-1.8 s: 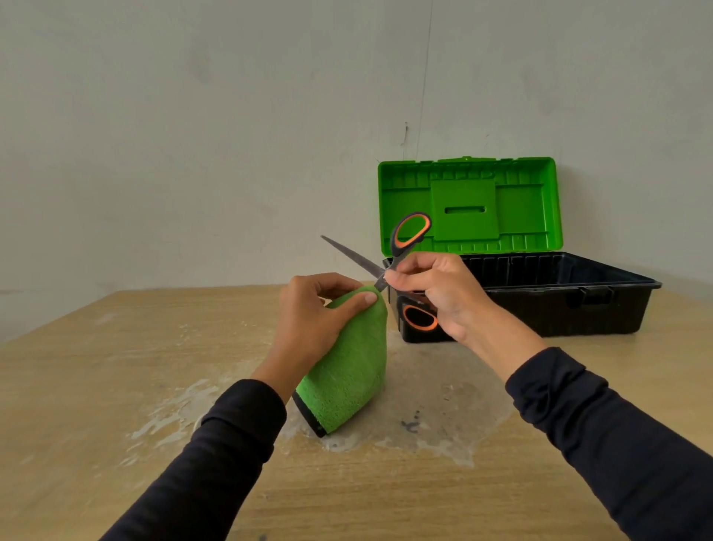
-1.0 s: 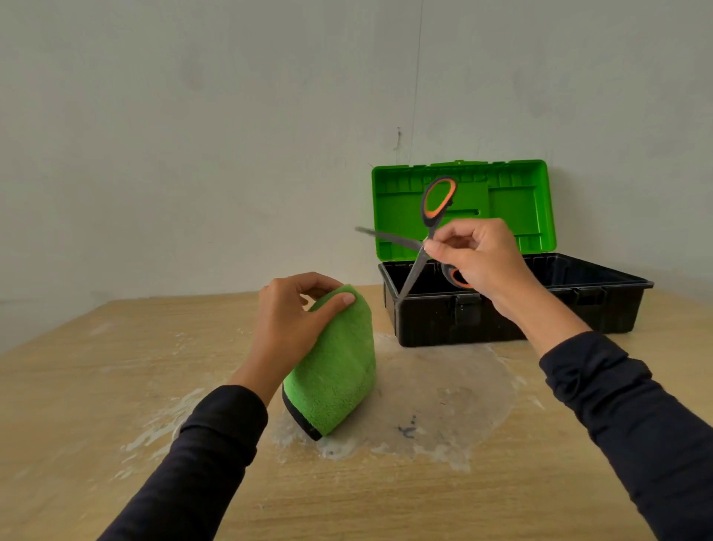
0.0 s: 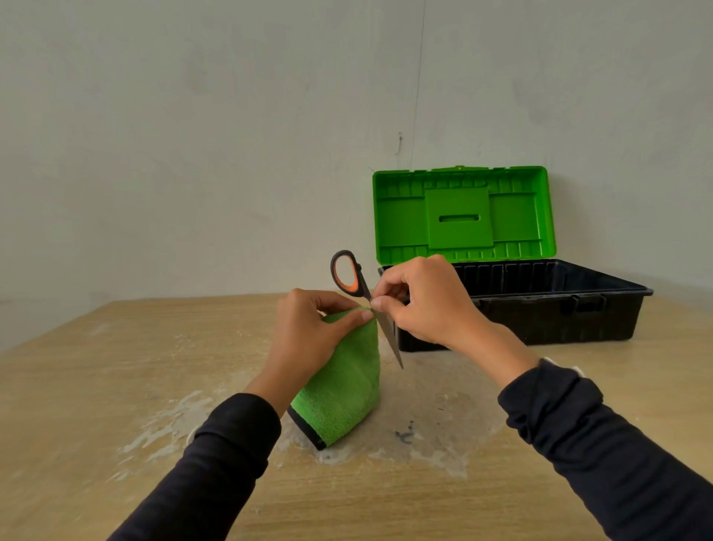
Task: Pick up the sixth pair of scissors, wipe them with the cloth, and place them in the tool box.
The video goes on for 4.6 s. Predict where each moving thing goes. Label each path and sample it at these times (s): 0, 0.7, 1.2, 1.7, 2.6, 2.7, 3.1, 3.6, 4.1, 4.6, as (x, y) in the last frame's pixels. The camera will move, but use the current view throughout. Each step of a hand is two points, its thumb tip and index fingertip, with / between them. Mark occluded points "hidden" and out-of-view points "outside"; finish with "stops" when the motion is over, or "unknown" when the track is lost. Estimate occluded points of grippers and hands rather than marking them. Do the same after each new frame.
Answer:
black and orange scissors: (373, 305) (373, 306) (394, 298) (413, 287) (370, 275) (367, 276) (361, 279) (354, 280) (427, 266) (518, 265)
green cloth with black trim: (341, 379) (338, 383) (335, 378) (331, 375) (341, 379) (341, 379) (341, 379) (341, 379) (364, 393) (347, 361)
left hand: (373, 311)/(365, 306) (372, 313)/(364, 309) (364, 307)/(360, 307) (354, 301)/(351, 302) (340, 276)/(344, 282) (337, 274)/(337, 278) (331, 274)/(331, 276) (323, 267)/(323, 279) (391, 322)/(391, 310) (489, 368)/(492, 350)
right hand: (369, 300)/(367, 303) (371, 304)/(371, 306) (393, 287)/(395, 291) (411, 276)/(413, 281) (374, 277)/(375, 276) (372, 277)/(372, 277) (381, 273)/(408, 262) (371, 306)/(380, 263) (448, 282)/(450, 255) (541, 274)/(538, 265)

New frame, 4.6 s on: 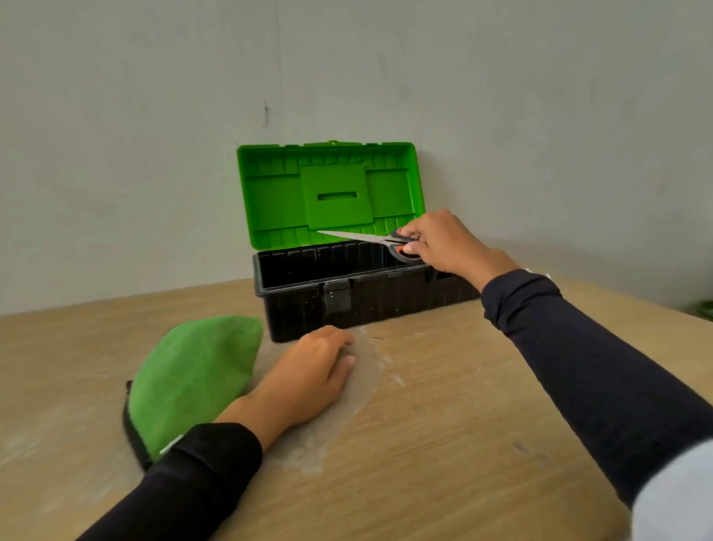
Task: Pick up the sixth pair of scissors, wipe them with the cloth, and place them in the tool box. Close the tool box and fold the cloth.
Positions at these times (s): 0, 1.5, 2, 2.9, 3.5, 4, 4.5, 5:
green tool box lid: (332, 194) (332, 194) (332, 194) (334, 177) (352, 177) (379, 219) (380, 243) (382, 244)
left hand: (356, 347)/(360, 329) (353, 350)/(355, 337) (261, 418)/(270, 414) (257, 255)/(257, 264) (235, 237)/(250, 256) (236, 228)/(249, 256) (257, 251)/(260, 262) (171, 300)/(179, 310)
right hand: (404, 247)/(402, 239) (373, 223)/(373, 242) (262, 305)/(257, 310) (272, 169)/(265, 151) (284, 136)/(278, 125) (309, 243)/(303, 236) (309, 273)/(296, 273) (207, 333)/(256, 331)

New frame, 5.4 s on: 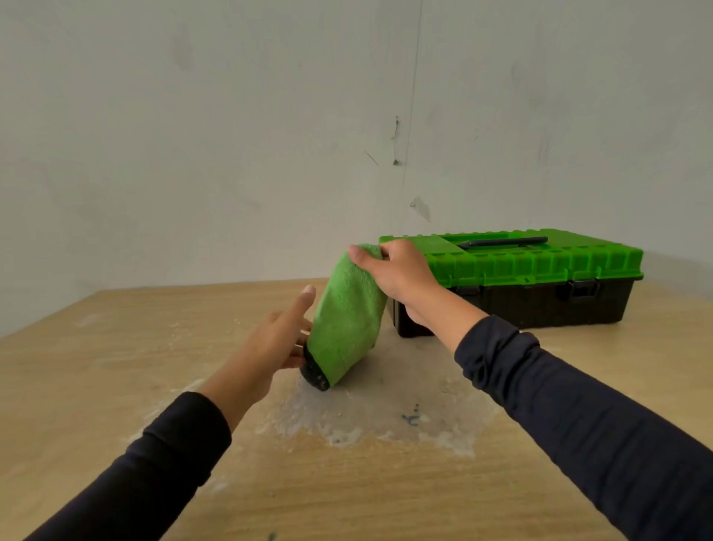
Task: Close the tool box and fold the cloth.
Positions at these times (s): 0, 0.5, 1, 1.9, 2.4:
green cloth with black trim: (345, 318) (340, 313) (337, 308) (315, 292) (318, 322)
left hand: (314, 287)/(320, 333) (320, 293)/(309, 277) (313, 295)/(311, 267) (277, 266)/(280, 267) (281, 336)/(285, 339)
right hand: (344, 244)/(365, 272) (363, 266)/(368, 244) (373, 291)/(363, 264) (354, 265)/(345, 265) (366, 329)/(345, 326)

